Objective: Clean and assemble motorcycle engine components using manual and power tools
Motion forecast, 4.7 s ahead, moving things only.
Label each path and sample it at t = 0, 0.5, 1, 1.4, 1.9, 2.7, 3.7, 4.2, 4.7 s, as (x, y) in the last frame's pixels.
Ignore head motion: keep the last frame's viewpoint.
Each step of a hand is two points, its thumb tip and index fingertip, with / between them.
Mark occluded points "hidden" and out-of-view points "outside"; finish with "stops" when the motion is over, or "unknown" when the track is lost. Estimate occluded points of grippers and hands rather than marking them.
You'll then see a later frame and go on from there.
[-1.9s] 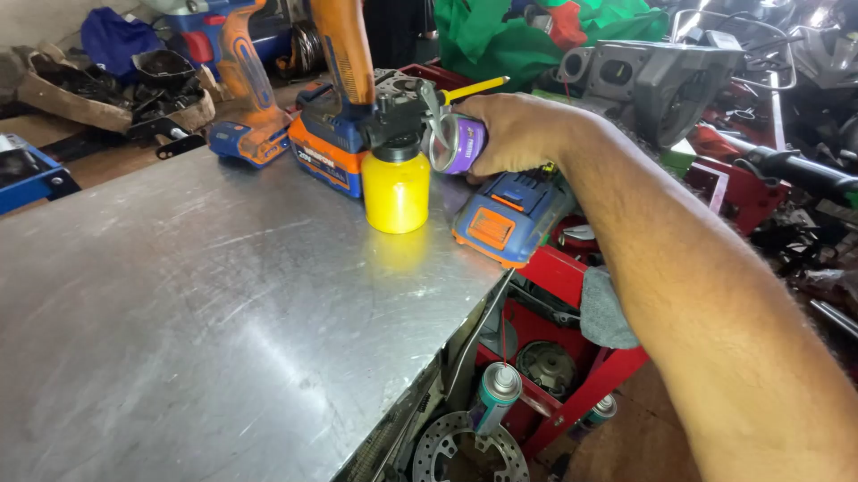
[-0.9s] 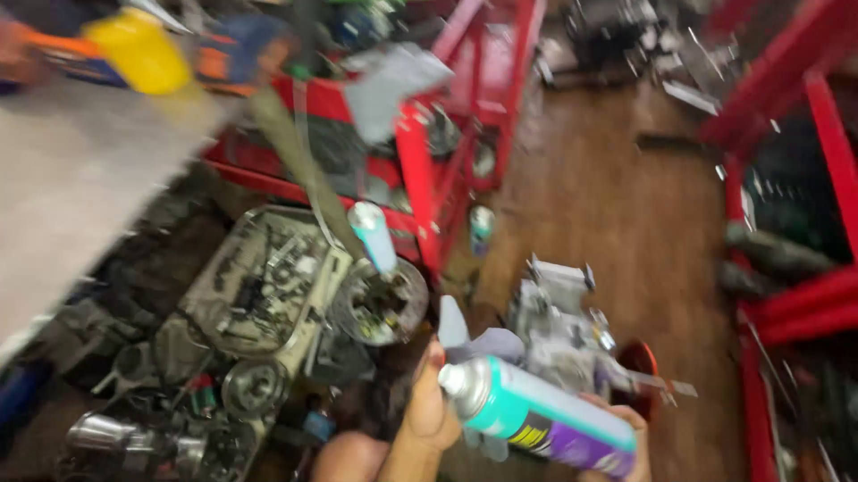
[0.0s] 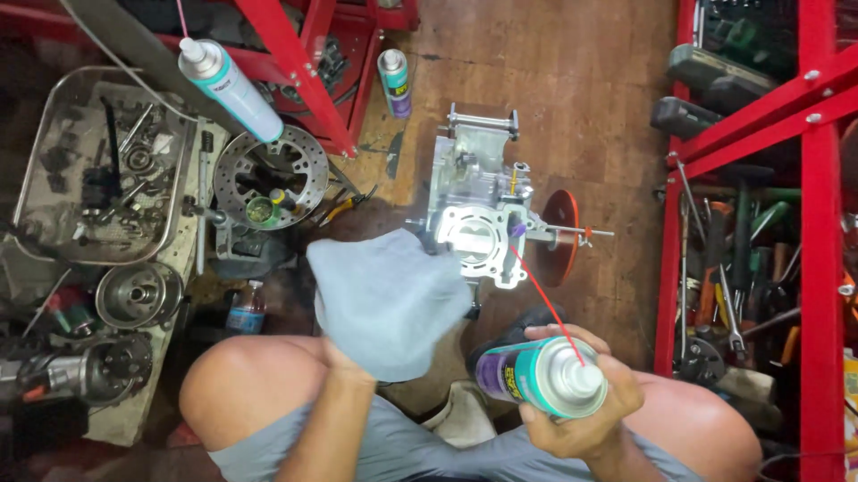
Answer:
teal and purple spray can with red straw: (536, 375) (512, 395) (507, 406) (509, 408) (492, 423) (498, 418) (496, 426) (516, 411) (662, 267)
grey-blue cleaning rag: (389, 301) (377, 300) (384, 287) (387, 289) (392, 288) (377, 281) (366, 282) (359, 278) (375, 291)
left hand: (334, 293)/(406, 249) (319, 286)/(379, 255) (313, 300)/(352, 281) (320, 295)/(356, 283) (327, 313)/(364, 303) (340, 327)/(371, 322) (363, 320)/(389, 324) (373, 314)/(397, 322) (395, 296)/(416, 310)
right hand: (525, 402)/(592, 366) (488, 424)/(534, 389) (475, 431)/(489, 406) (475, 438)/(496, 406) (463, 450)/(470, 394) (468, 438)/(480, 423) (471, 458)/(478, 429) (489, 444)/(506, 411) (664, 262)/(766, 252)

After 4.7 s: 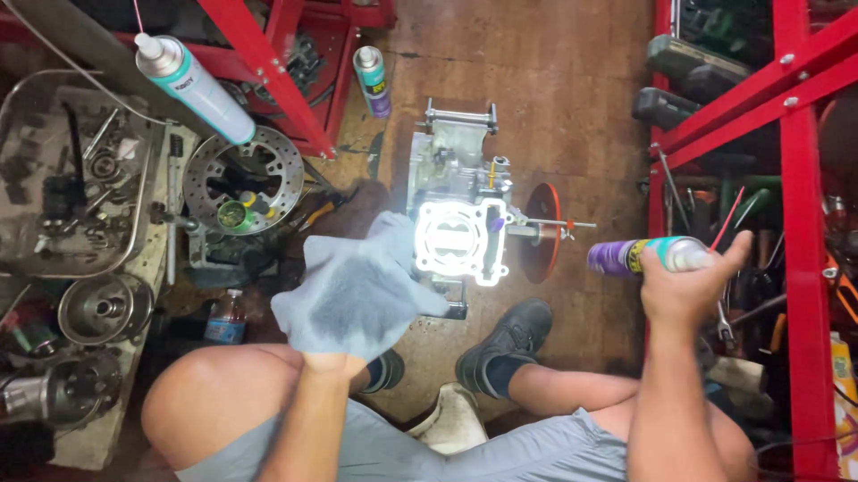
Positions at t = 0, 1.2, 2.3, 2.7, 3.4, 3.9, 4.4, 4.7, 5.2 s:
teal and purple spray can with red straw: (646, 257) (584, 263) stops
grey-blue cleaning rag: (357, 292) (489, 329) (456, 250) (469, 254) (471, 287) (481, 285) (491, 280) (482, 294) (461, 290)
left hand: (377, 296)/(399, 310) (427, 287)/(438, 308) (437, 283)/(435, 206) (437, 281)/(435, 206) (437, 275)/(433, 202) stops
right hand: (647, 251)/(747, 237) (532, 355)/(518, 322) (459, 255)/(457, 247) (478, 261)/(467, 251) (463, 266)/(458, 256) (484, 264)/(475, 254) (495, 262)/(488, 251) (484, 266)/(477, 259) (478, 276)/(469, 265)

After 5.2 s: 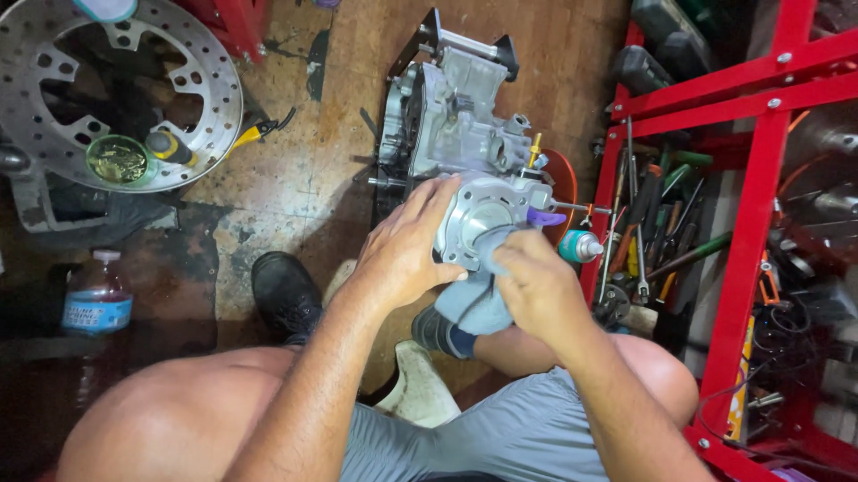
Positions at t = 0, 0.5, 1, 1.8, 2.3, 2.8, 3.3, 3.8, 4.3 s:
grey-blue cleaning rag: (480, 288) (505, 263) (502, 282) (500, 234) (506, 245) (489, 246) (507, 236) (488, 257) (506, 235)
right hand: (502, 272)/(490, 258) (515, 268)/(516, 267) (532, 250)/(525, 241) (472, 249)/(472, 237) (506, 256)/(507, 239) (487, 246)/(486, 223) (474, 271)/(473, 251) (490, 256)/(499, 252) (472, 267)/(470, 247)

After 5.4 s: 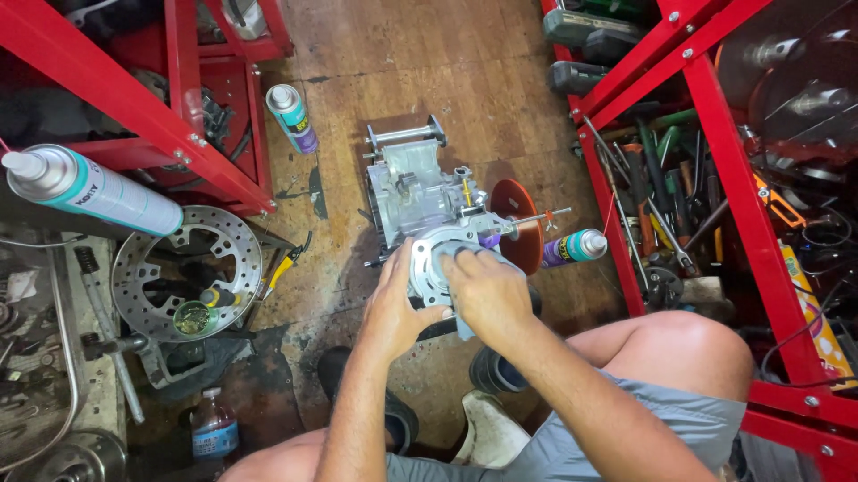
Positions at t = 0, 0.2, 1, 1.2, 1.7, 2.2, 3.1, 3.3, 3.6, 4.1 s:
grey-blue cleaning rag: (459, 261) (475, 260) (465, 255) (467, 261) (465, 289) (464, 256) (475, 277) (463, 270) (472, 268) (460, 294)
right hand: (452, 280)/(448, 268) (450, 303)/(443, 284) (442, 292)/(436, 271) (453, 303)/(442, 283) (466, 285)/(476, 283) (448, 293)/(445, 286) (437, 300)/(443, 295) (431, 295)/(432, 287) (447, 301)/(443, 293) (459, 286)/(467, 286)

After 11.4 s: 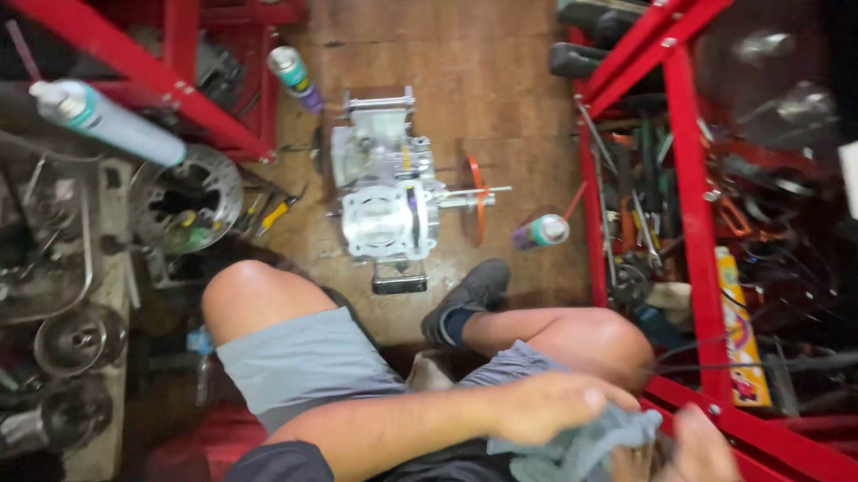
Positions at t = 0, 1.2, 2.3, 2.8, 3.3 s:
grey-blue cleaning rag: (583, 446) (396, 305) (374, 247) (370, 248) (390, 286)
left hand: (599, 399)/(626, 405) (376, 287)/(385, 283) (372, 261)/(350, 243) stops
right hand: (593, 417)/(649, 383) (408, 272)/(414, 263) (387, 227)/(384, 209) (383, 226)/(383, 210) (411, 265)/(409, 249)

